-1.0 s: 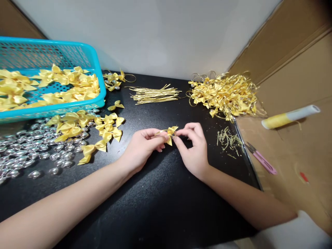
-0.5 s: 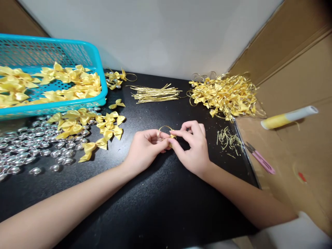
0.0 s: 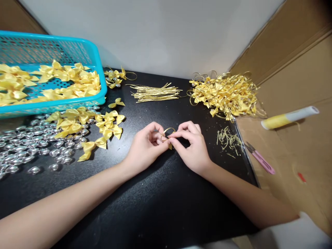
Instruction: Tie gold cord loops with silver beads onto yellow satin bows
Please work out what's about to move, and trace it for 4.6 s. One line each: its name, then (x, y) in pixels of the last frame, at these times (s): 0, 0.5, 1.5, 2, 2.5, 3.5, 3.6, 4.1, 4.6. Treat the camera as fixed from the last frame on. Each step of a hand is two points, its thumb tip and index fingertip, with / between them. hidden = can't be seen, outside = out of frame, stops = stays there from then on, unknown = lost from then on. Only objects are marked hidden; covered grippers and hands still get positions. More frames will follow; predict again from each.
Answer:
yellow satin bow with gold cord loop and silver bead: (170, 141) (173, 140) (172, 139) (168, 142) (168, 146) (167, 146) (167, 145) (169, 145) (165, 146)
left hand: (174, 141)/(162, 137) (174, 143)/(168, 140) (173, 141)/(170, 143) (171, 144)/(167, 143) (172, 146)/(172, 149) (172, 143)/(172, 147) (172, 142)/(171, 147) (171, 144)/(172, 144) (169, 144)/(170, 136)
right hand: (171, 138)/(168, 139) (178, 132)/(176, 135) (182, 124)/(186, 122) (184, 127)/(184, 125) (183, 127)/(183, 125) (180, 129)/(183, 118) (179, 130)/(183, 120) (182, 128)/(185, 120) (171, 144)/(170, 146)

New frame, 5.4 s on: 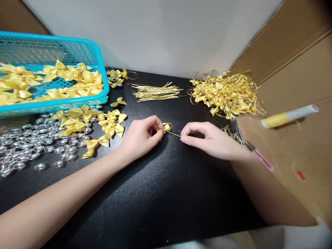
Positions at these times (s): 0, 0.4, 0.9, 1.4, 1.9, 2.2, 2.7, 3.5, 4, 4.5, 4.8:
yellow satin bow with gold cord loop and silver bead: (167, 128) (164, 130) (166, 136) (164, 148) (165, 142) (166, 141) (171, 144) stops
pink thread snips: (260, 157) (260, 157) (260, 157) (260, 157) (260, 157) (260, 157) (260, 157) (260, 157) (260, 157) (260, 157) (250, 143)
left hand: (163, 131)/(161, 134) (162, 129)/(161, 123) (172, 137)/(173, 138) (175, 141)/(165, 146) (172, 134)/(167, 126) (173, 142)/(169, 137) (174, 140)/(169, 138) (166, 132)/(170, 132) (172, 143)/(172, 133) (171, 135)/(168, 137) (170, 134)/(166, 134)
right hand: (182, 139)/(184, 144) (182, 136)/(181, 141) (179, 134)/(178, 138) (171, 145)/(172, 151) (172, 142)/(173, 146) (177, 141)/(178, 145) (174, 139)/(175, 139) (173, 136)/(175, 140) (174, 136)/(176, 140) (177, 140)/(178, 140) (234, 145)/(239, 144)

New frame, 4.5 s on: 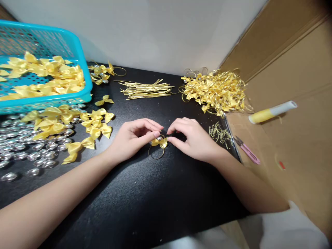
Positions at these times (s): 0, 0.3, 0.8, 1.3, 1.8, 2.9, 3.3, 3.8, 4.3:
pink thread snips: (248, 151) (238, 138) (248, 147) (244, 143) (179, 137) (178, 134) (178, 134) (196, 131) (183, 140)
left hand: (162, 134)/(159, 136) (161, 133)/(157, 133) (161, 133)/(144, 125) (162, 137)/(161, 133) (162, 142)/(165, 135) (164, 144)/(168, 135) (165, 144)/(168, 135) (160, 140)/(167, 132) (161, 141)/(168, 129)
right hand: (169, 139)/(170, 139) (224, 141)/(229, 140) (242, 147)/(245, 147) (242, 143)/(241, 146) (181, 139)/(182, 142) (172, 137)/(184, 141) (172, 136)/(186, 141) (173, 137)/(195, 138) (171, 136)/(181, 145)

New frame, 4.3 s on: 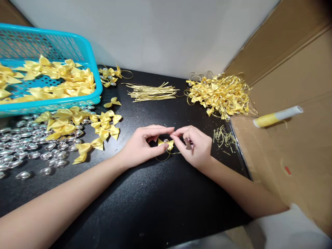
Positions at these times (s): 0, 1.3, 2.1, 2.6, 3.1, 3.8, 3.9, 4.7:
yellow satin bow with gold cord loop and silver bead: (166, 145) (169, 144) (169, 144) (169, 144) (166, 145) (165, 148) (165, 148) (160, 141)
pink thread snips: (189, 143) (240, 132) (246, 135) stops
left hand: (168, 144)/(174, 132) (182, 164)/(200, 154) (180, 162)/(192, 157) (161, 138)/(162, 139) (164, 145)/(166, 143) (168, 152)/(168, 151) (168, 149)/(167, 151) (164, 140)/(166, 135)
right hand: (178, 139)/(187, 148) (232, 140)/(234, 132) (257, 160)/(253, 161) (269, 159)/(269, 160) unknown

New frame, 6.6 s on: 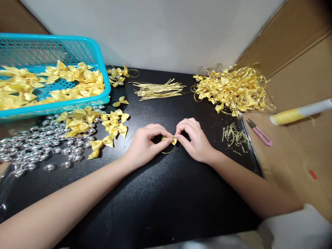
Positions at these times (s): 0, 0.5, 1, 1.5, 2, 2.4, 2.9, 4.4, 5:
right hand: (176, 134)/(178, 138) (174, 136)/(177, 140) (173, 137)/(175, 141) (174, 137)/(176, 141) (173, 137)/(177, 140) (173, 137)/(176, 139) (171, 137)/(175, 141) (173, 139)/(177, 143) (172, 138)/(170, 140)

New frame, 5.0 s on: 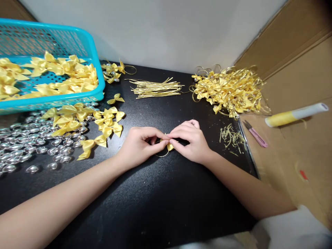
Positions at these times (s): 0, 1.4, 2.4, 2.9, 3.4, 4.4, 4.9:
yellow satin bow with gold cord loop and silver bead: (168, 145) (169, 143) (169, 144) (172, 144) (173, 144) (177, 148) (178, 146)
left hand: (168, 142)/(168, 143) (167, 140)/(167, 139) (170, 137)/(166, 131) (172, 140)/(167, 132) (172, 139)/(166, 136) (174, 142)/(164, 142) (172, 143)/(166, 141)
right hand: (169, 138)/(167, 140) (171, 135)/(170, 138) (171, 134)/(170, 138) (172, 133)/(171, 137) stops

